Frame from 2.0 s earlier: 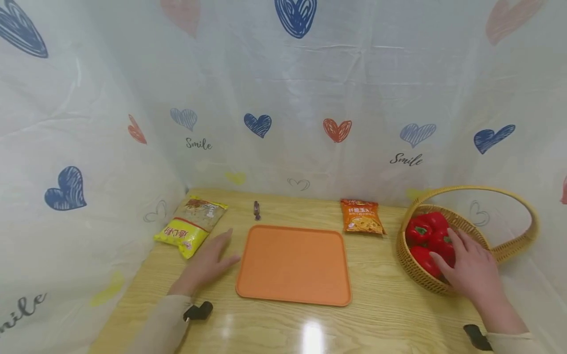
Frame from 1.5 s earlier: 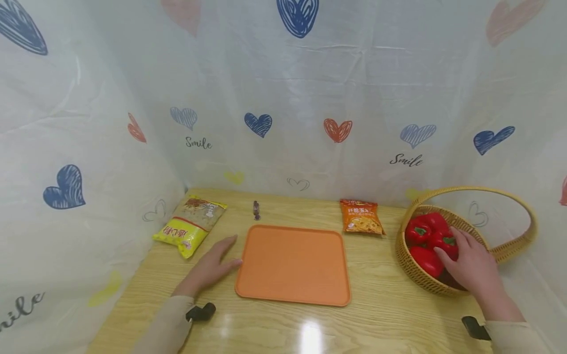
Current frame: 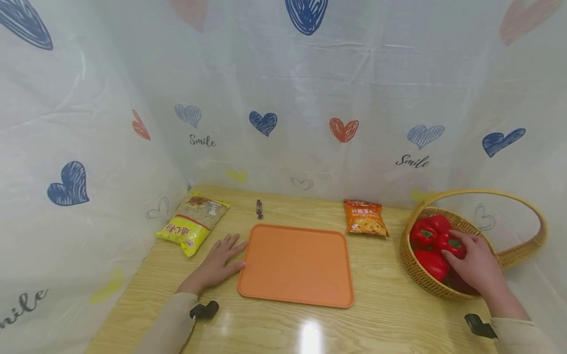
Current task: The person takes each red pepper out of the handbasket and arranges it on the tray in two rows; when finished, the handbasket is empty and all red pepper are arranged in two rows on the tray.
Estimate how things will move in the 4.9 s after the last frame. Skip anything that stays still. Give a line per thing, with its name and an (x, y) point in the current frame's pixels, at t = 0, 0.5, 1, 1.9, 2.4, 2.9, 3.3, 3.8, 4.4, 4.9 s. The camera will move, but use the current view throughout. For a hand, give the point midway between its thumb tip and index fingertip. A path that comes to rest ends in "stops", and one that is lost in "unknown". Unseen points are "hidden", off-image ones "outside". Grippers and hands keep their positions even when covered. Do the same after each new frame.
red bell pepper: (452, 247) (455, 243) (453, 243) (419, 244) (391, 244) (366, 242) (349, 241) (328, 240) (304, 236) (287, 232)
right hand: (449, 246) (452, 240) (447, 239) (412, 244) (386, 243) (361, 242) (343, 242) (321, 241) (297, 237) (281, 231)

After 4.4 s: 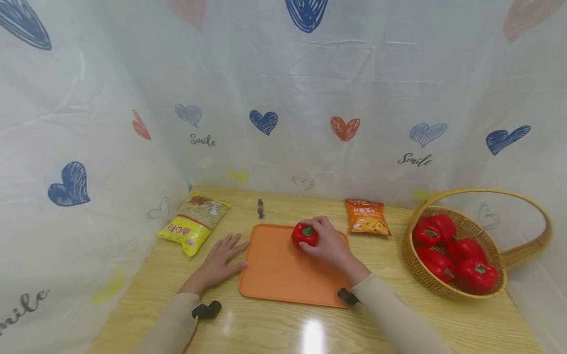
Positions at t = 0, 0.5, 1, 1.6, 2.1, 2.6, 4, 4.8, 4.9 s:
red bell pepper: (305, 236) (289, 231) (274, 229) (267, 229) stops
right hand: (298, 237) (282, 231) (268, 228) (260, 227) (261, 226) (265, 225) (322, 229) (367, 236) (373, 238)

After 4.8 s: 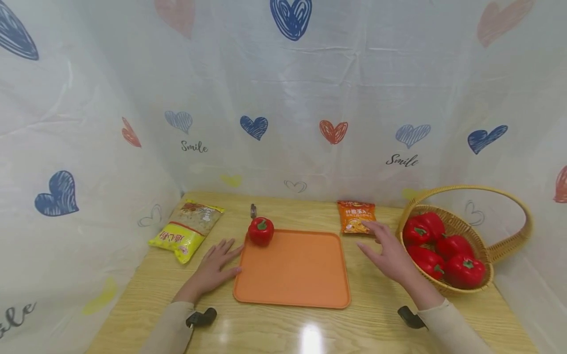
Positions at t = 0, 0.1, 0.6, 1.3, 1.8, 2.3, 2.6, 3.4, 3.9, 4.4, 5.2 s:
red bell pepper: (465, 270) (465, 270) (465, 270) (465, 270) (465, 270) (463, 269) (463, 268) (465, 265) (467, 259) (461, 255) (439, 250)
right hand: (359, 236) (365, 238) (398, 243) (445, 252) (456, 261) (457, 266) (457, 266) (459, 262) (461, 257) (453, 252) (433, 248)

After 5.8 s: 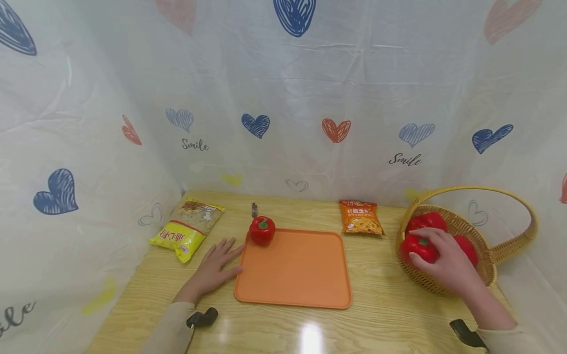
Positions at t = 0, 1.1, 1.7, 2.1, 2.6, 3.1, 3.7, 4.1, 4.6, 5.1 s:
red bell pepper: (419, 250) (378, 251) (358, 249) (348, 249) (335, 247) (318, 243) (303, 237) (297, 233) stops
right hand: (411, 248) (371, 249) (350, 247) (339, 247) (326, 246) (310, 243) (293, 236) (288, 232) stops

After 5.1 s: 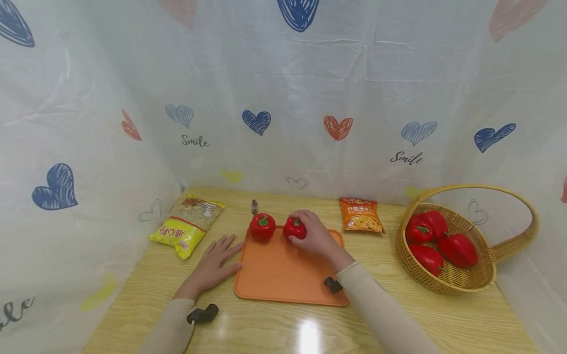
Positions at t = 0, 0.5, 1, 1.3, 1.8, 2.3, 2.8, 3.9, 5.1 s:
right hand: (287, 230) (288, 229) (294, 228) (300, 229) (313, 233) (328, 236) (342, 238) (389, 240) (429, 256)

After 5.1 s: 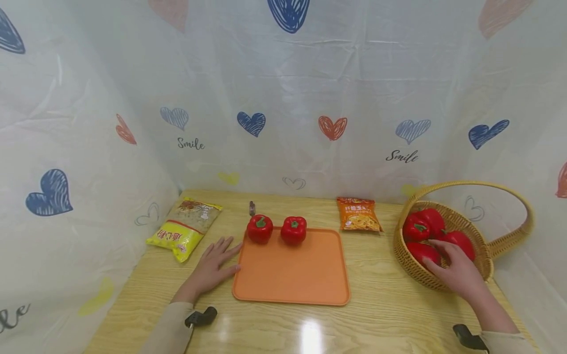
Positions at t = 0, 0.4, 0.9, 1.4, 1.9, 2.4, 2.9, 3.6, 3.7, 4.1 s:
red bell pepper: (423, 255) (423, 255) (424, 255) (426, 248) (427, 242) (423, 241) (415, 239) (397, 243) (395, 243) (381, 243)
right hand: (426, 254) (425, 256) (426, 256) (431, 250) (434, 244) (430, 241) (422, 240) (397, 241) (393, 242) (378, 241)

